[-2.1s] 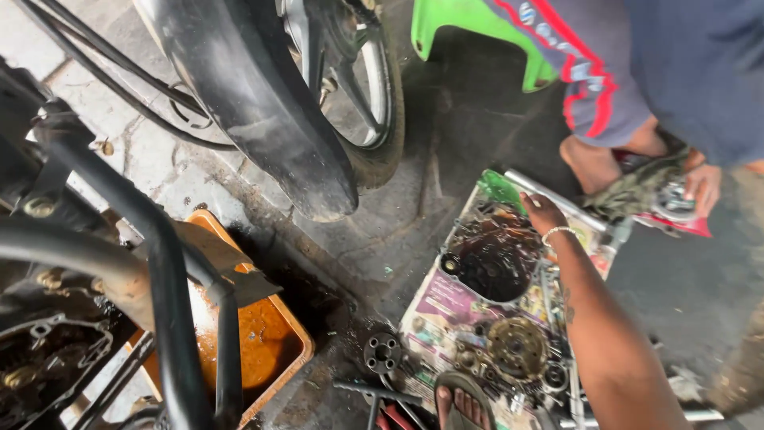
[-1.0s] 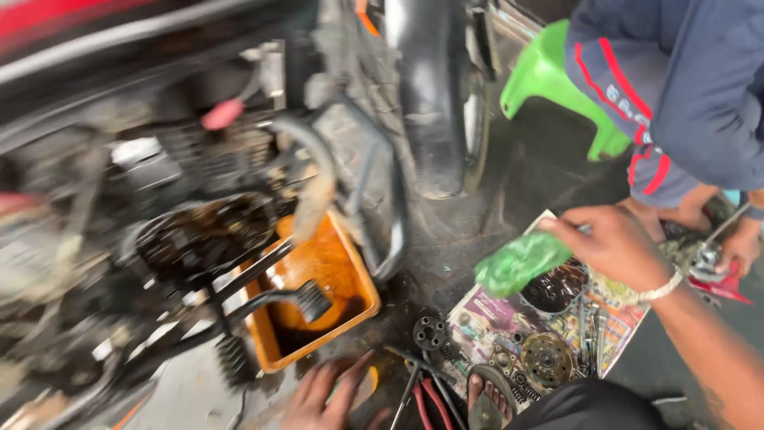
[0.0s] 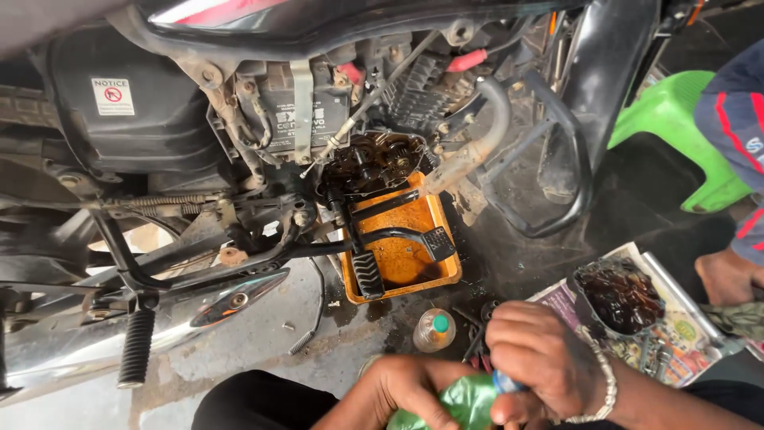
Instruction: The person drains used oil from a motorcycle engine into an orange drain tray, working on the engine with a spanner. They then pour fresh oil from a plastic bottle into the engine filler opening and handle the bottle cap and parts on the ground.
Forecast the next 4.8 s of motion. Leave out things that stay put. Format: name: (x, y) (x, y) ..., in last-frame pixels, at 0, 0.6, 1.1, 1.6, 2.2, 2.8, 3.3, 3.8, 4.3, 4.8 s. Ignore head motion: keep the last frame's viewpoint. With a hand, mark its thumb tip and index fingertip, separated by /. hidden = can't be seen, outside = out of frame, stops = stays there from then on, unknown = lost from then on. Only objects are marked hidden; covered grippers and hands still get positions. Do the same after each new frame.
small green plastic bottle: (454, 404) (453, 330) (450, 335) (451, 331) (442, 321) (438, 316) (415, 281) (407, 283) (477, 385) (487, 360)
blue bottle cap: (506, 382) (492, 322) (491, 327) (493, 319) (497, 311) (536, 321) (520, 292) hidden hidden hidden
clear plastic bottle of amber liquid: (433, 332) (433, 332) (433, 332) (433, 332) (433, 332) (433, 332) (433, 332) (425, 346) (481, 318) (485, 319)
teal bottle cap: (441, 322) (441, 322) (441, 322) (441, 322) (441, 322) (441, 322) (441, 322) (475, 312) (510, 302) (506, 301)
left hand: outside/(493, 409) (470, 339)/(460, 293) (485, 367)/(472, 312) (478, 358)/(457, 311) (470, 350)/(442, 301) (465, 343)/(434, 297) (449, 301)/(413, 266) (434, 292)/(410, 266) (498, 429)/(489, 364) (505, 406)/(503, 347)
right hand: (493, 414)/(522, 368) (483, 346)/(488, 313) (495, 349)/(485, 315) (488, 360)/(482, 304) (509, 321)/(509, 323) (564, 327)/(530, 297) (500, 304)/(508, 298) (431, 335)/(438, 322) (489, 290)/(516, 299) (494, 298)/(504, 298)

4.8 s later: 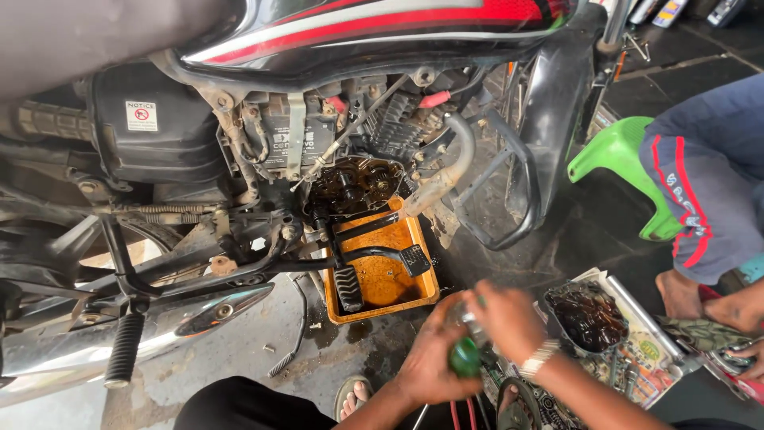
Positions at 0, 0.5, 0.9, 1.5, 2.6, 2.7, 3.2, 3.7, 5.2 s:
small green plastic bottle: (464, 356) (425, 348) (425, 344) (419, 344) (407, 354) (403, 342) (421, 300) (452, 325) (439, 330)
clear plastic bottle of amber liquid: (466, 322) (433, 378) (429, 370) (419, 371) (427, 368) (429, 352) (518, 312) (537, 315) (546, 300)
teal bottle cap: (480, 299) (444, 339) (440, 339) (444, 360) hidden hidden hidden hidden hidden
left hand: (477, 390)/(476, 338) (448, 373)/(429, 335) (447, 369)/(428, 336) (439, 371)/(430, 342) (429, 368)/(421, 332) (435, 344)/(424, 316) (441, 277)/(435, 284) (468, 330)/(450, 322) (454, 337)/(436, 325)
right hand: (471, 297)/(480, 298) (436, 341)/(448, 335) (436, 344)/(446, 335) (443, 361)/(437, 357) (414, 390)/(425, 349) (421, 372)/(429, 338) (505, 338)/(515, 277) (543, 352)/(535, 281) (550, 349)/(517, 270)

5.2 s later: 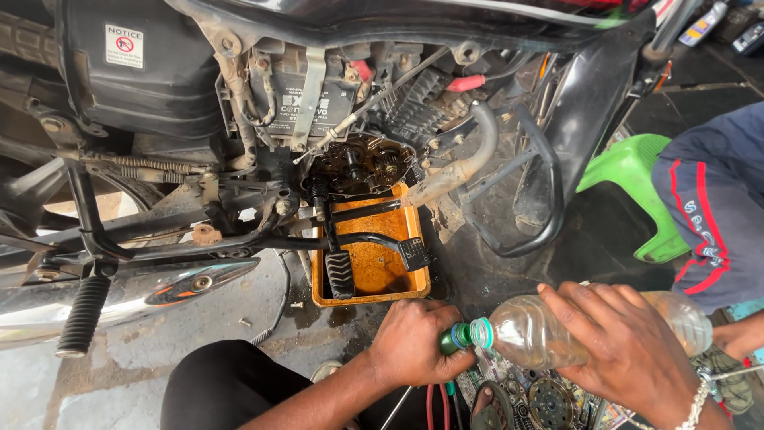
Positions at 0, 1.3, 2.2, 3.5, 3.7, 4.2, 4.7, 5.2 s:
clear plastic bottle of amber liquid: (591, 330) (599, 330) (605, 329) stops

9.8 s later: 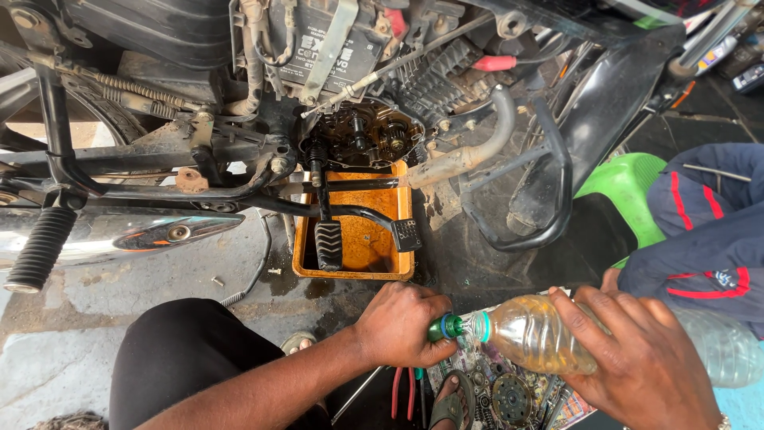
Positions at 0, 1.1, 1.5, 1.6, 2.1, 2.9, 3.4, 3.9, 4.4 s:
small green plastic bottle: (439, 328) (440, 331) (440, 330) (440, 330) (440, 327) (417, 304) (391, 333) (386, 339) (392, 342)
clear plastic bottle of amber liquid: (617, 338) (617, 339) (616, 339) (615, 339) (572, 335) (425, 299) (406, 315) stops
left hand: (450, 343)/(431, 326) (450, 344)/(438, 320) (450, 343)/(439, 321) (449, 343)/(438, 323) (451, 342)/(443, 321) (441, 315)/(442, 287) (406, 352)/(411, 325) (401, 361)/(406, 330) (402, 364)/(409, 334)
right hand: (570, 381)/(560, 291) (565, 379)/(559, 291) (564, 379)/(557, 292) (565, 378)/(556, 292) (541, 366)/(536, 288) (404, 313)/(418, 288) (392, 336)/(409, 298) (420, 368)/(417, 367) (426, 296)/(424, 284)

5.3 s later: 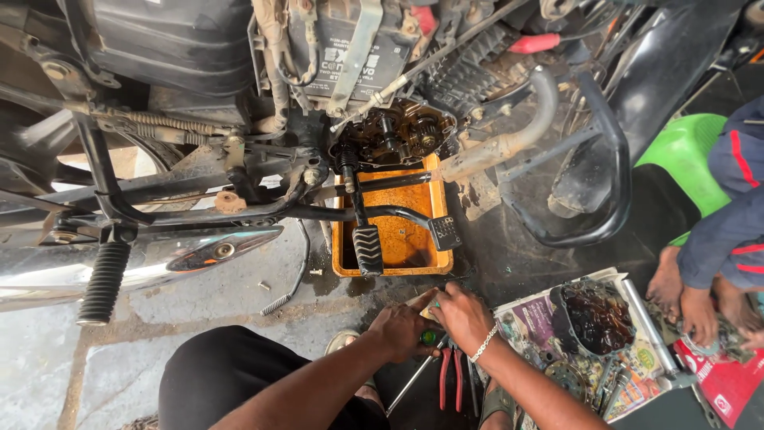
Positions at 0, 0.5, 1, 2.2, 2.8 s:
small green plastic bottle: (427, 338) (428, 339) (425, 337) (426, 329) (437, 315)
clear plastic bottle of amber liquid: (432, 309) (432, 309) (431, 314) (545, 236) (561, 230)
teal bottle cap: (450, 299) (443, 308) (438, 309) (566, 230) (587, 223)
left hand: (439, 361)/(437, 330) (441, 361)/(440, 330) (438, 359)/(432, 328) (443, 344)/(442, 316) (454, 331)/(452, 300)
right hand: (435, 310)/(441, 299) (436, 315)/(443, 306) (447, 318)/(440, 292) (546, 237)/(557, 230) (475, 363)/(480, 367)

